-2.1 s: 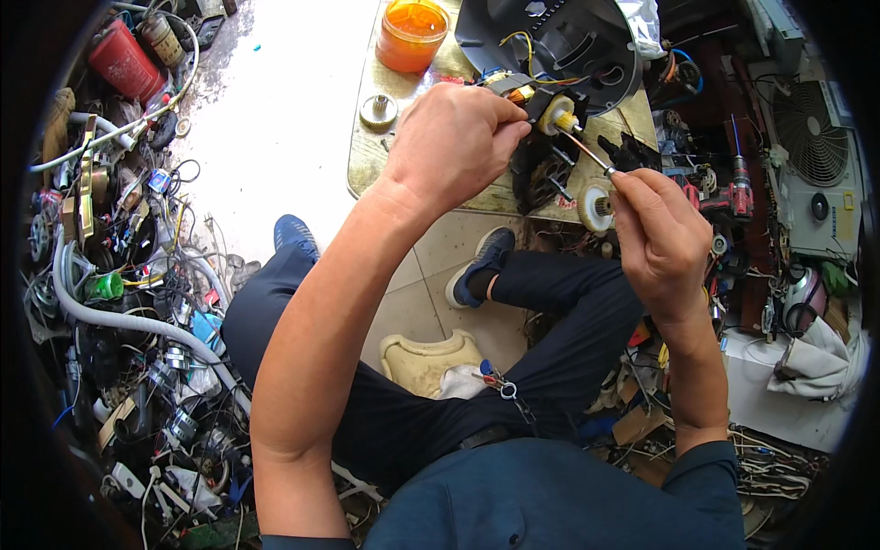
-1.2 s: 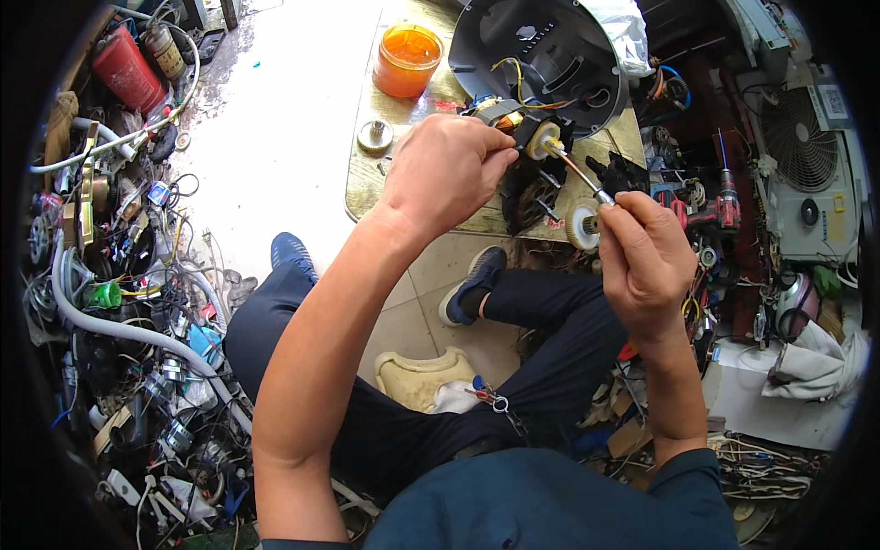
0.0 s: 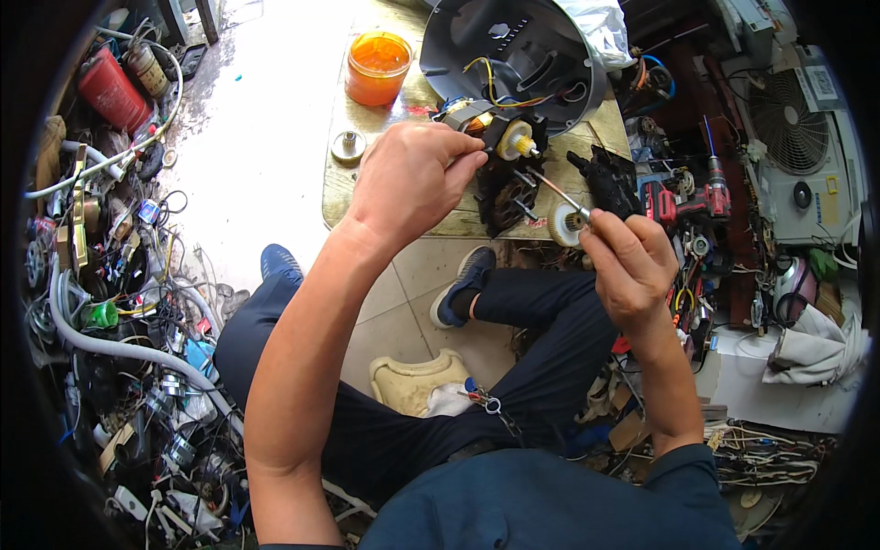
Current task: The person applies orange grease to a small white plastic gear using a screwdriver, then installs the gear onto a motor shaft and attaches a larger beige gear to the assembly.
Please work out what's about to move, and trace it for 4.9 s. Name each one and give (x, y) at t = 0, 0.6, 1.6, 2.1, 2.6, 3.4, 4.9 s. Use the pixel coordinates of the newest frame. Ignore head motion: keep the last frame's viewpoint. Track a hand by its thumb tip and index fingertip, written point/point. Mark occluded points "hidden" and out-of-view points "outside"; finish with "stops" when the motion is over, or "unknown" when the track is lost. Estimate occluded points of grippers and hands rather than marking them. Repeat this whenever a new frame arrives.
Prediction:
screwdriver with metal shaft: (580, 210) (599, 243) (560, 210) (557, 203) (572, 207) (569, 210) (548, 189)
right hand: (596, 243)/(592, 229) (614, 264)/(617, 248) (566, 231)/(574, 216) (558, 225)/(567, 211) (575, 229)/(583, 216) (583, 231)/(579, 215) (553, 215)/(553, 188)

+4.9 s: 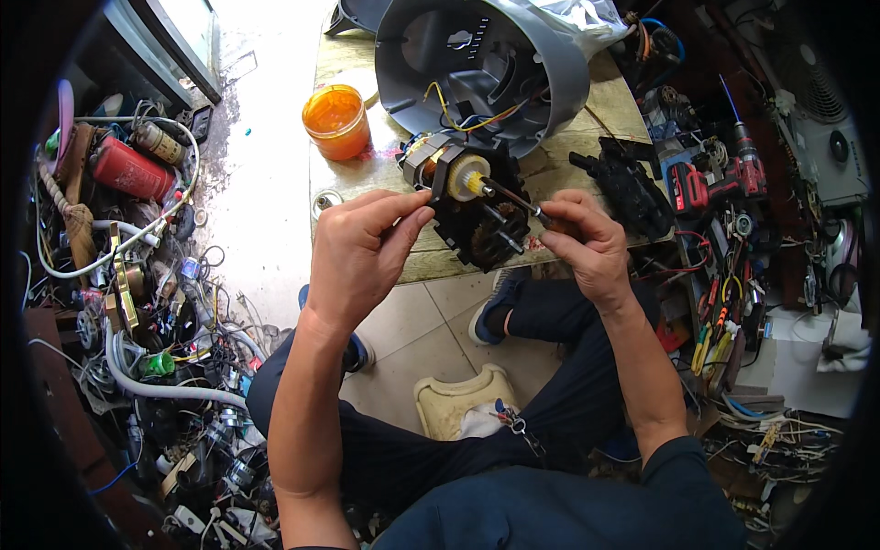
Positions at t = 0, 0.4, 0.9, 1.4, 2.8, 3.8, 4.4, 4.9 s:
screwdriver with metal shaft: (536, 212) (556, 222) (562, 224) (582, 227) hidden hidden hidden hidden
left hand: (424, 214)/(425, 196) (425, 214)/(425, 195) (426, 211)/(424, 195) (425, 211)/(424, 196) (344, 186)/(348, 168) (348, 196)/(349, 176) (369, 206)/(365, 185) (385, 216)/(379, 191)
right hand: (547, 240)/(541, 210) (562, 248)/(559, 220) (568, 247)/(566, 220) (606, 246)/(590, 223) (715, 320)/(722, 322) (720, 321)/(731, 313) (582, 255)/(601, 200) (584, 240)/(588, 197)

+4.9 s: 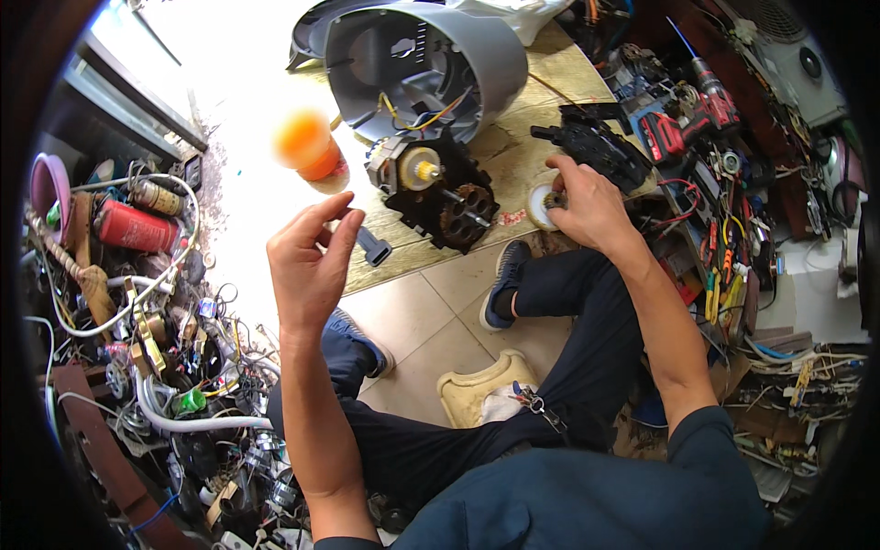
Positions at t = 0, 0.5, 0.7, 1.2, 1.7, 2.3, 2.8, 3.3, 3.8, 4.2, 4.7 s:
large beige and white gear: (547, 205) (563, 192) (549, 189) (510, 166) (477, 175) (486, 174) (536, 193) (512, 252) (506, 289) (498, 286) (511, 271)
left hand: (357, 218)/(349, 198) (374, 213)/(365, 194) (385, 214)/(376, 192) (398, 212)/(385, 192) (398, 215)/(386, 197) (395, 214)/(381, 196) (371, 206)/(352, 184) (506, 334)/(438, 207) (510, 327)/(473, 228) (501, 317)/(463, 225) (509, 307)/(450, 223)
right hand: (559, 207)/(556, 165) (571, 198)/(581, 153) (562, 200)/(584, 146) (529, 176)/(556, 145) (487, 194)/(533, 166) (500, 191)/(550, 163) (558, 202)/(582, 164) (528, 262)/(562, 214) (518, 297)/(528, 265) (501, 303)/(505, 261) (512, 349)/(586, 219)

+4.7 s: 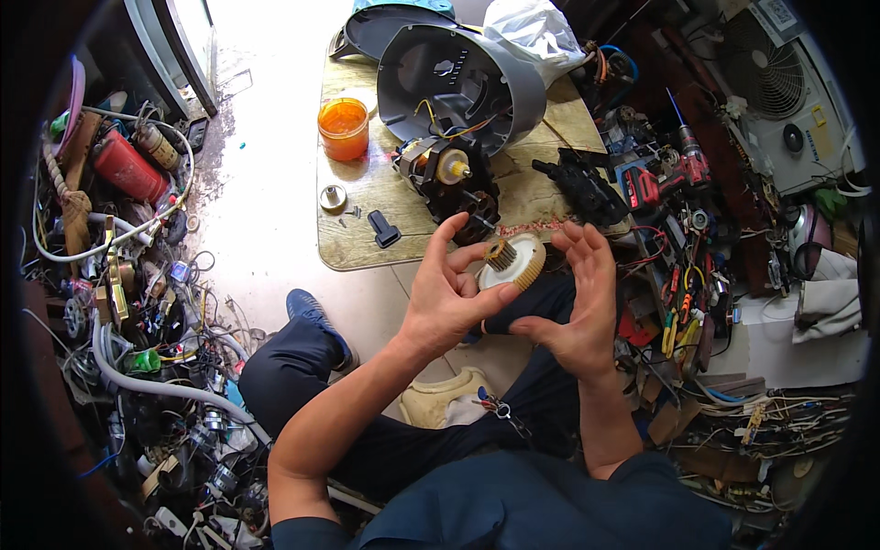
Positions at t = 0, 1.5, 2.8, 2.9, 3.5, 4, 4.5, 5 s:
large beige and white gear: (510, 264) (504, 198) (506, 205) (504, 204) (504, 206) (501, 207) (490, 201) (486, 198)
left hand: (510, 288)/(462, 219) (425, 206)/(412, 191) (420, 196)/(414, 195) (420, 195)/(414, 194) stops
right hand: (509, 325)/(580, 226) (502, 229)/(528, 161) (506, 235)/(525, 175) (505, 236)/(522, 175) (506, 237)/(520, 187) (506, 234)/(513, 195) (492, 230)/(508, 186) (486, 227)/(505, 186)

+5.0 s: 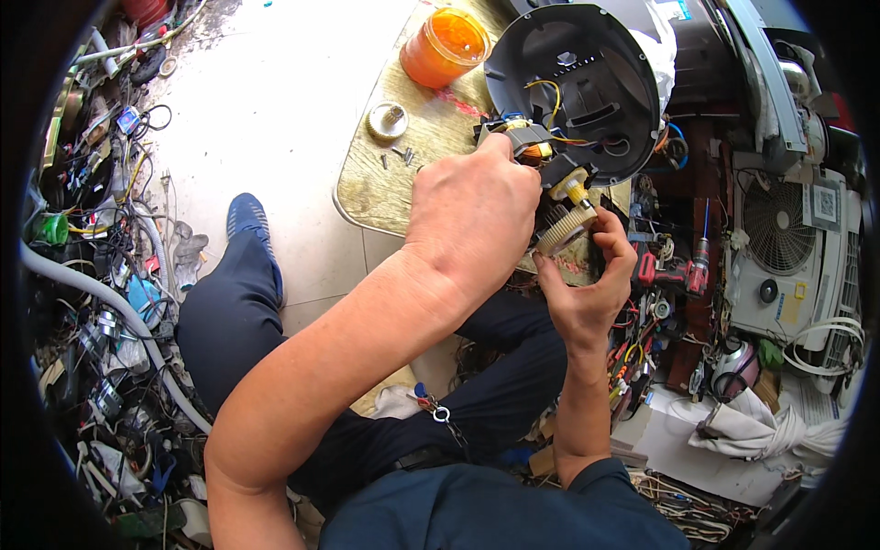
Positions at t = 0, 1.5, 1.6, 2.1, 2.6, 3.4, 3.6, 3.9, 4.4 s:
left hand: (519, 195)/(513, 187) (527, 194)/(512, 197) (527, 193)/(512, 197) (526, 191)/(513, 192) (529, 196)/(512, 201) (526, 198)/(516, 185) (527, 197)/(516, 184) (531, 196)/(516, 181) (524, 218)/(493, 172)

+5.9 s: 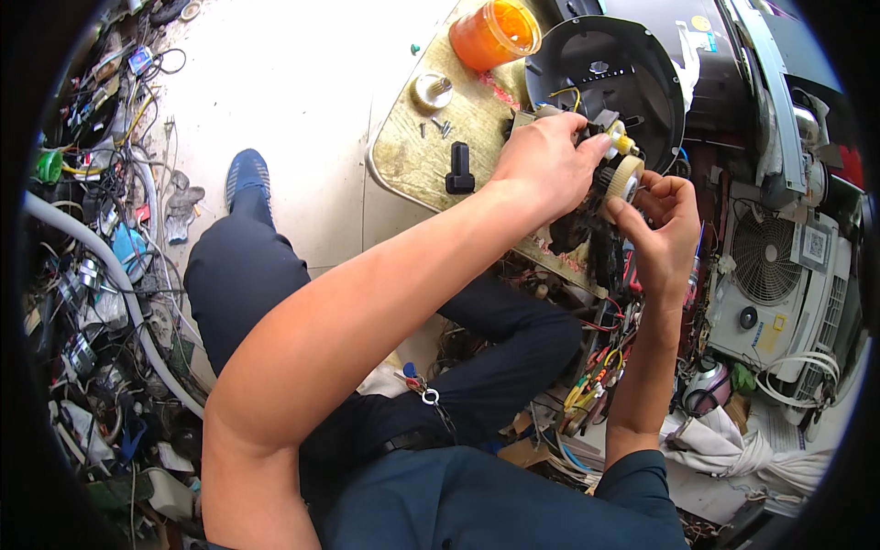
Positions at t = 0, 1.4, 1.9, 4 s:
large beige and white gear: (623, 186) (620, 179) (610, 178) (598, 188)
black motor and gearbox assembly with small gear: (584, 190) (587, 195) (582, 179) (573, 171)
left hand: (603, 139)/(583, 132) (607, 134)/(582, 130) (594, 135)/(574, 130) (582, 147)/(575, 141)
right hand: (615, 198)/(648, 189) (616, 216)/(653, 179) (598, 204)/(641, 171) (580, 215)/(627, 193)

